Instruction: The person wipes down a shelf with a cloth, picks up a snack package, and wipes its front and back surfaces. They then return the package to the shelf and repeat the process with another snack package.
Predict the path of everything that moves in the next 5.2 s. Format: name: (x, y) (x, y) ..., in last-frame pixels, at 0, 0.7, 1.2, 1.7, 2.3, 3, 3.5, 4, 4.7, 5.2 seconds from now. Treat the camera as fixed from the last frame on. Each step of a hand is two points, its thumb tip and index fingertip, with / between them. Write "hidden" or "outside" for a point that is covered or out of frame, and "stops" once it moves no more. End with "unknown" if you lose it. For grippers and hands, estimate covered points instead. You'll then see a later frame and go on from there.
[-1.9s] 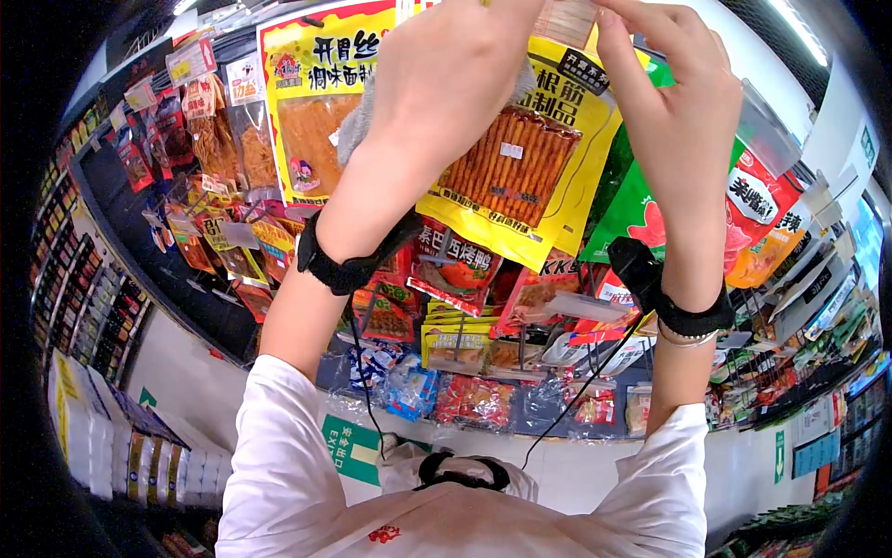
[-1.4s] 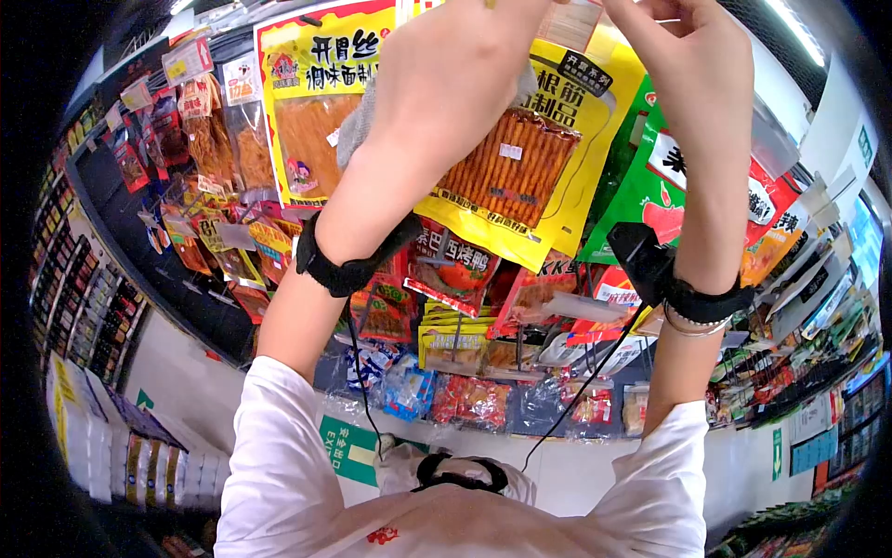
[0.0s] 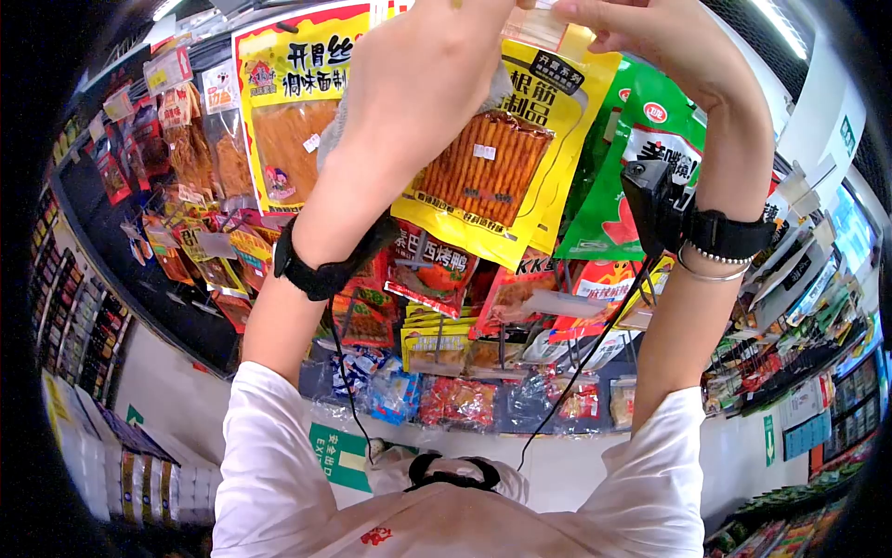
gray cleaning cloth: (334, 137) (332, 143) (325, 144) (322, 142) (486, 105) (488, 107) (497, 110) (501, 122) (466, 260) (474, 379)
clear plastic price tag holder: (537, 22) (555, 21) (615, 5) outside (543, 16) (543, 18) (551, 30) (545, 20) (535, 6) hidden
left hand: (497, 18)/outside (499, 13)/outside (488, 13)/outside (477, 26)/outside (485, 26)/outside (495, 37)/outside (506, 38)/outside (518, 53)/outside (483, 205)/(506, 150) (493, 365)/(501, 336)
right hand: (564, 2)/(567, 2) (607, 8)/(602, 13) (701, 35)/(688, 28) outside (617, 18)/outside (615, 26)/outside (621, 35)/outside (656, 68)/(684, 21) (536, 292)/(533, 226) (495, 408)/(491, 352)

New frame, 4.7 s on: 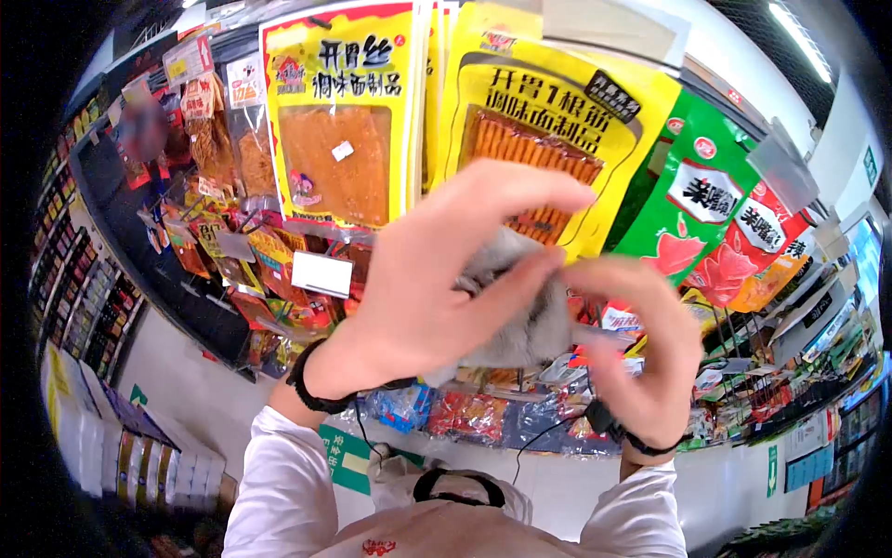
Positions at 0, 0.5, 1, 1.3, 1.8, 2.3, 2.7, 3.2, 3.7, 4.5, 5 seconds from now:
gray cleaning cloth: (513, 307) (498, 410) (507, 423) (489, 426) (483, 420) (484, 417) (505, 403) (492, 411) (487, 424) (474, 429) (482, 403)
left hand: (536, 247)/(570, 191) (519, 399)/(530, 371) (486, 431)/(487, 405) (478, 423)/(475, 409) (455, 418)/(455, 397) (445, 410)/(443, 389) (452, 430)/(457, 421) (455, 442)/(468, 435) (469, 468)/(479, 459) (460, 437)/(466, 428) (462, 413)/(465, 400)
right hand: (580, 342)/(587, 274) (515, 438)/(516, 383) (520, 419)/(535, 392) (514, 420)/(527, 396) (505, 431)/(520, 417) (515, 420)/(521, 411) (528, 412)/(533, 396) (531, 407)/(526, 400) (510, 430)/(510, 408) (492, 435)/(488, 404) (518, 402)/(516, 397)

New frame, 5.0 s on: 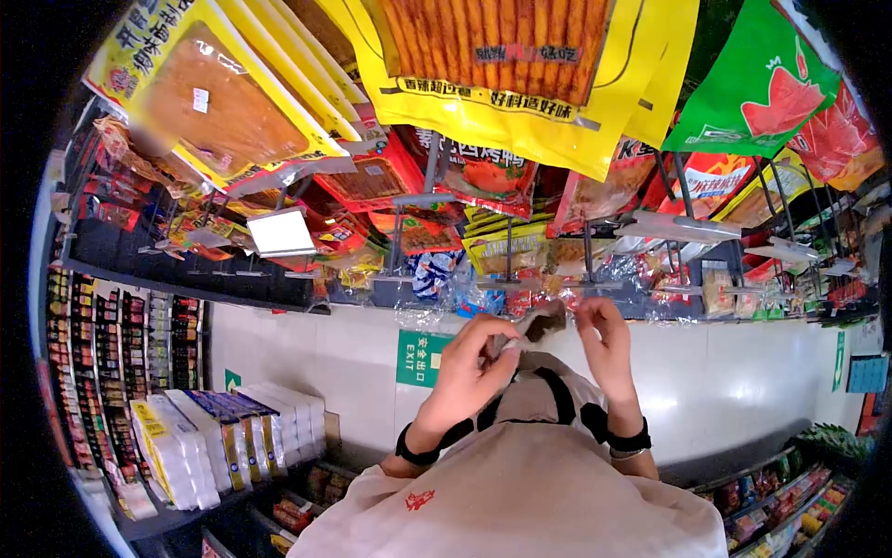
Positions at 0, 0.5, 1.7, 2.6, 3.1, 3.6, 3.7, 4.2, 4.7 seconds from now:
gray cleaning cloth: (538, 324) (497, 354) (567, 360) (568, 356) (527, 356) (524, 359) (527, 356) (517, 360) (549, 376)
red vegetarian duck snack package: (477, 170) (477, 170) (477, 170) (489, 178) (469, 189) (459, 225) (459, 231) (458, 259) (466, 294)
left hand: (512, 346)/(511, 331) (546, 379)/(548, 359) (457, 241)/(427, 207) (461, 188)/(423, 150) (451, 213)/(452, 201) (427, 258)/(430, 241) (423, 272)/(427, 253) (420, 300)/(423, 278) (428, 337)/(432, 318)
right hand: (585, 311)/(582, 304) (547, 341)/(526, 331) (575, 356)/(563, 308) (572, 349)/(580, 302) (533, 351)/(544, 305) (526, 352)/(537, 305) (526, 351)/(537, 305) (516, 340)/(511, 307) (565, 348)/(558, 321)

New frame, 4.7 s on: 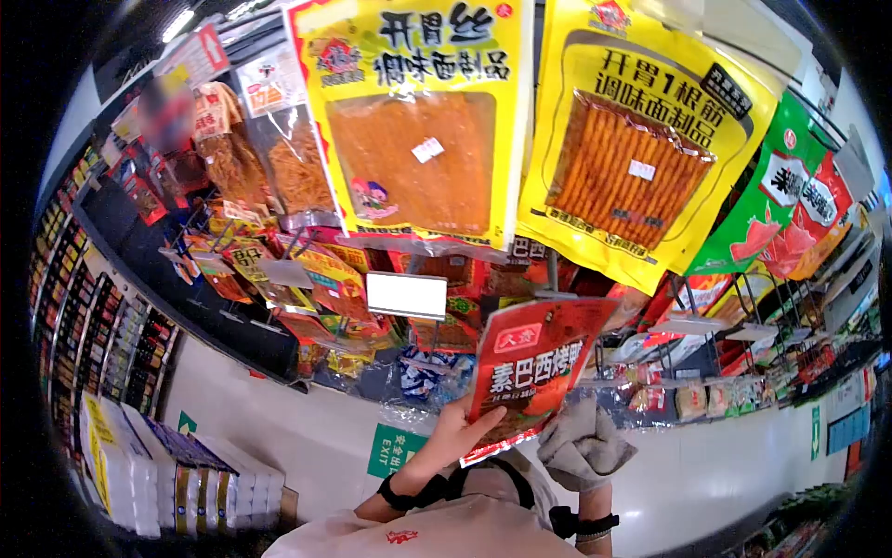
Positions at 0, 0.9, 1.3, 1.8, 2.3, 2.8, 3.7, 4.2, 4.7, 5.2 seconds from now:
gray cleaning cloth: (583, 446) (532, 422) (556, 428) (530, 416) (483, 404) (481, 401) (536, 404) (568, 400) (583, 424) (508, 418)
red vegetarian duck snack package: (530, 377) (526, 374) (527, 411) (495, 403) (485, 373) (479, 356) (491, 397) (496, 398) (489, 381) (525, 378)
left hand: (502, 407)/(502, 394) (494, 426)/(505, 409) (507, 442)/(508, 441) (462, 407)/(497, 403) (454, 420)/(471, 411) (445, 376)/(474, 364) (459, 379)/(486, 376) (458, 383)/(485, 379) (448, 362)/(472, 352) (477, 391)/(517, 383)
right hand: (597, 422)/(589, 403) (509, 446)/(524, 403) (567, 397)/(577, 376) (536, 404)/(555, 387) (462, 430)/(470, 381) (468, 423)/(486, 378) (551, 384)/(550, 376) (585, 386)/(579, 383) (607, 423)/(589, 406) (503, 429)/(525, 388)

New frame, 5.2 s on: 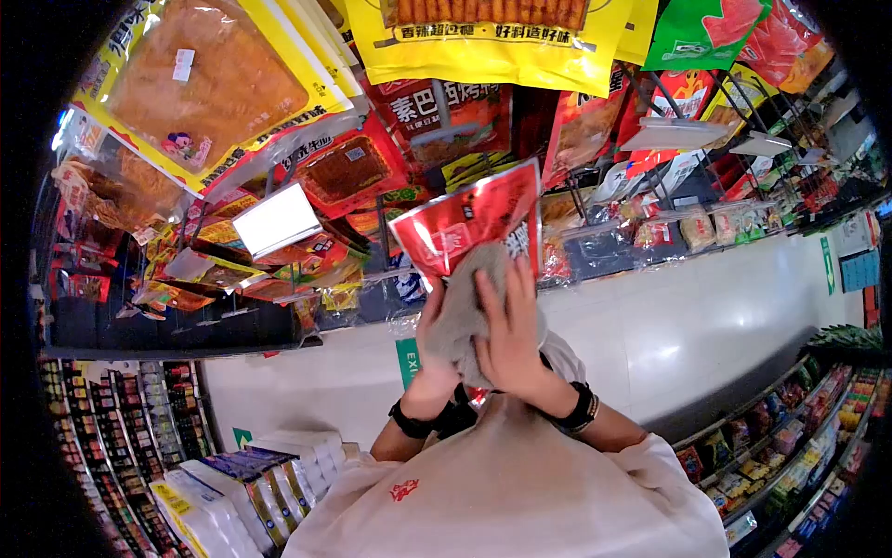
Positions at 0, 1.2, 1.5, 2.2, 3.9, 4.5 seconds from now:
gray cleaning cloth: (474, 314) (571, 280) (613, 268) (660, 255) (787, 300) (736, 275)
red vegetarian duck snack package: (474, 258) (508, 265) (556, 239) (629, 191) (609, 127) (609, 127)
left hand: (420, 296)/(465, 269) (451, 262)/(485, 248) (502, 239)/(513, 227) (570, 148)/(581, 149) (542, 138)/(544, 132) (444, 178)/(442, 160)
right hand: (477, 327)/(480, 271) (579, 262)/(572, 252) (623, 250)/(617, 244) (676, 237)/(671, 227) (827, 312)/(816, 301) (742, 293)/(755, 246)

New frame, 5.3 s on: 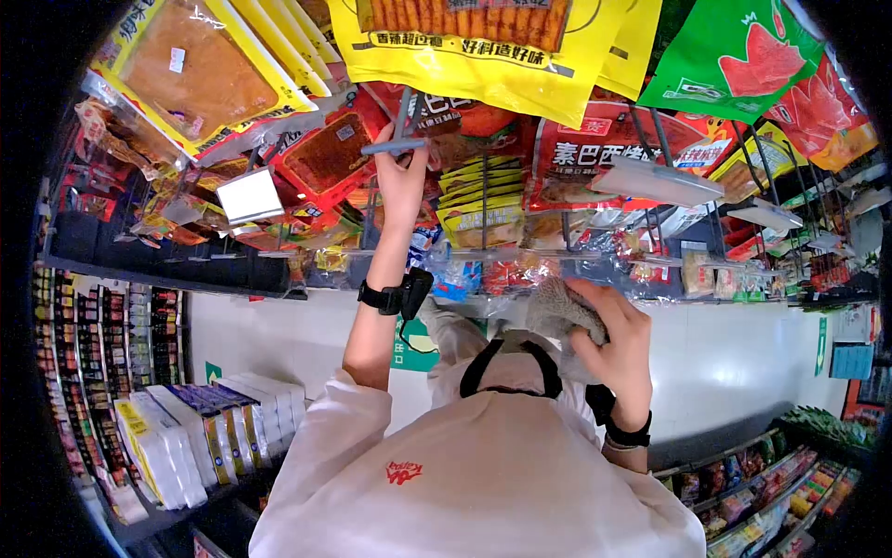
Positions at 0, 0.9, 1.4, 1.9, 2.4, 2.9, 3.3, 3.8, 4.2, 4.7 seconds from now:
gray cleaning cloth: (560, 318) (557, 314) (550, 304) (582, 299) (564, 296) (558, 301) (634, 302) (457, 309) (467, 259) (438, 303)
red vegetarian duck snack package: (460, 126) (437, 157) (425, 213) (450, 238) (475, 270) (467, 262) (464, 262) (464, 242) (452, 271) (453, 245)
left hand: (425, 139)/(392, 121) (394, 158)/(401, 153) (369, 221)/(382, 214) (393, 244)/(407, 234) (432, 287)/(446, 268) (413, 270)/(450, 257) (410, 266)/(455, 251) (420, 273)/(460, 252) (419, 315)/(451, 290) (383, 282)/(435, 262)
right hand: (577, 326)/(580, 280) (579, 315)/(573, 275) (571, 310)/(566, 268) (601, 292)/(603, 261) (565, 279)/(565, 254) (567, 278)/(561, 260) (654, 312)/(643, 287) (457, 330)/(446, 281) (475, 262)/(482, 209) (438, 338)/(427, 280)

